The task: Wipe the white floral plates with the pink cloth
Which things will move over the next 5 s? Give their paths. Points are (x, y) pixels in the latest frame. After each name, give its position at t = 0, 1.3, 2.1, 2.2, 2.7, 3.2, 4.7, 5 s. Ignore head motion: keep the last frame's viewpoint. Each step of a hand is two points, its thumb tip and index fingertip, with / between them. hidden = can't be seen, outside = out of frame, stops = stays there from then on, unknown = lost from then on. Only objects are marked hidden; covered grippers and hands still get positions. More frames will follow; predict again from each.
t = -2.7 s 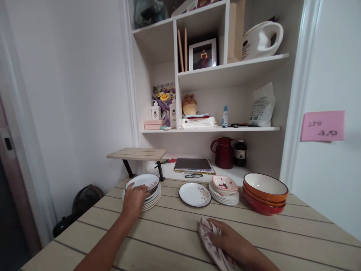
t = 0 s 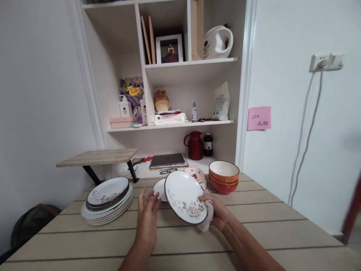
white floral plate with dark rim: (186, 197) (174, 219) (176, 218) (177, 217) (188, 232) (187, 229) (183, 223) (181, 221)
pink cloth: (207, 215) (178, 216) (178, 229) (170, 225) (185, 205) (176, 210) (188, 210) (182, 237)
left hand: (152, 196)/(145, 189) (169, 210)/(174, 205) (167, 207)/(178, 207) (166, 206)/(178, 207) (173, 208)/(183, 207) (170, 208)/(181, 207) (166, 208)/(179, 207) (163, 206)/(182, 206)
right hand: (198, 200)/(192, 195) (179, 239)/(170, 216) (186, 234)/(173, 226) (175, 238)/(165, 220) (193, 209)/(184, 202) (178, 225)/(168, 217) (193, 215)/(185, 206) (185, 244)/(174, 234)

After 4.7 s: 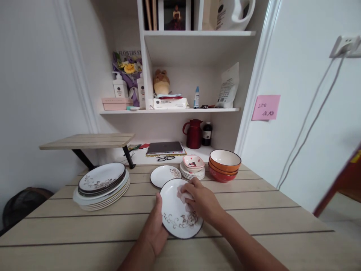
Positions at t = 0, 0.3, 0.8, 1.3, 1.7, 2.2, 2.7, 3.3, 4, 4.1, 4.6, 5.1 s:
white floral plate with dark rim: (180, 209) (179, 207) (184, 212) (181, 209) (186, 214) (184, 217) (183, 213) (185, 215) (184, 213) (186, 213) (183, 213) (183, 211)
pink cloth: (186, 196) (179, 221) (188, 195) (176, 214) (187, 187) (170, 201) (192, 234) (179, 189) (198, 220) (198, 211) (173, 199) (198, 215)
left hand: (163, 195)/(176, 193) (161, 192)/(179, 192) (167, 194)/(178, 193) (160, 192)/(180, 193) (165, 193)/(181, 195) (160, 192)/(180, 193) (168, 194)/(184, 197) (169, 193)/(181, 194) (168, 194)/(181, 196) (169, 194)/(180, 196) (163, 193)/(179, 191) (168, 195)/(179, 195)
right hand: (191, 200)/(183, 192) (182, 228)/(172, 219) (190, 198)/(185, 190) (182, 221)/(167, 210) (188, 192)/(183, 181) (174, 209)/(164, 196) (200, 236)/(184, 239) (180, 196)/(175, 183) (207, 219)/(191, 223) (204, 205)/(190, 205) (180, 210)/(166, 200) (208, 213)/(193, 216)

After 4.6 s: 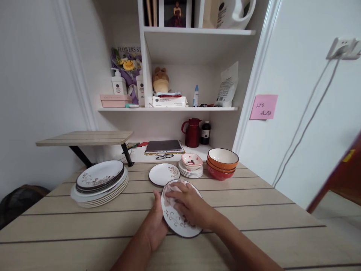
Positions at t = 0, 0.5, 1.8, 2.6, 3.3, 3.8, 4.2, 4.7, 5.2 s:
pink cloth: (172, 196) (196, 212) (179, 216) (186, 214) (193, 202) (170, 217) (180, 185) (180, 226) (182, 184)
right hand: (179, 207)/(165, 197) (206, 210)/(191, 213) (190, 228)/(186, 221) (198, 223)/(195, 224) (200, 202)/(195, 203) (174, 223)/(169, 218) (185, 191)/(182, 188) (187, 235)/(183, 232) (186, 189)/(183, 186)

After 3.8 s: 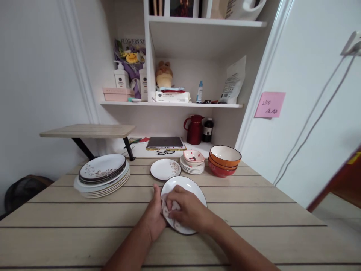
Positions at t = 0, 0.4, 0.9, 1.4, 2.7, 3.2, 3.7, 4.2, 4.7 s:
pink cloth: (171, 209) (181, 180) (180, 219) (183, 179) (191, 186) (174, 206) (177, 203) (182, 186) (183, 218)
left hand: (162, 184)/(180, 188) (167, 184)/(179, 185) (163, 184)/(180, 185) (168, 184)/(179, 186) (170, 186)/(174, 185) (166, 184)/(178, 185) (165, 184)/(179, 185) (167, 185)/(180, 187) (163, 184)/(179, 187)
right hand: (174, 215)/(170, 211) (186, 185)/(183, 183) (187, 227)/(183, 224) (187, 183)/(184, 181) (195, 189)/(192, 188) (178, 214)/(172, 212) (191, 216)/(171, 192) (190, 188)/(181, 181) (187, 221)/(180, 208)

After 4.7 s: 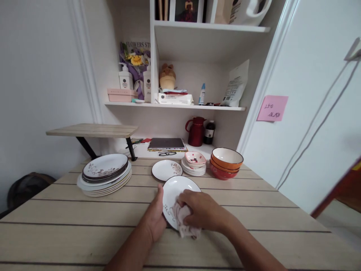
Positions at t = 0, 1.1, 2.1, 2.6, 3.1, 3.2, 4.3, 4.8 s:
pink cloth: (184, 220) (173, 199) (170, 215) (173, 195) (191, 190) (194, 198) (200, 211) (174, 202)
right hand: (188, 223)/(181, 209) (182, 198)/(171, 192) (172, 221)/(165, 203) (177, 199)/(169, 190) (197, 191)/(191, 185) (200, 197)/(192, 192) (201, 204)/(192, 199) (177, 199)/(169, 192)

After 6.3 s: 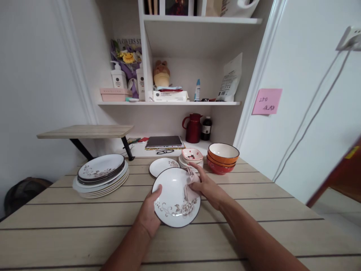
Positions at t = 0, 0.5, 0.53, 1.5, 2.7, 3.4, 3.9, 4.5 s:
white floral plate with dark rim: (176, 197) (188, 190) (189, 189) (169, 179) (186, 200) (189, 205) (169, 185) (175, 188)
pink cloth: (192, 183) (200, 179) (202, 178) (201, 160) (192, 170) (170, 190) (183, 175) (188, 172)
left hand: (165, 186)/(171, 184) (159, 185)/(155, 171) (160, 188)/(158, 172) (167, 184)/(165, 176) (179, 198)/(182, 193) (182, 202)/(181, 193) (167, 185)/(165, 176) (167, 186)/(171, 179)
right hand: (192, 187)/(190, 164) (200, 181)/(195, 171) (201, 181)/(196, 171) (211, 161)/(207, 153) (196, 176)/(190, 167) (176, 193)/(164, 192) (190, 182)/(181, 170) (196, 179)/(181, 171)

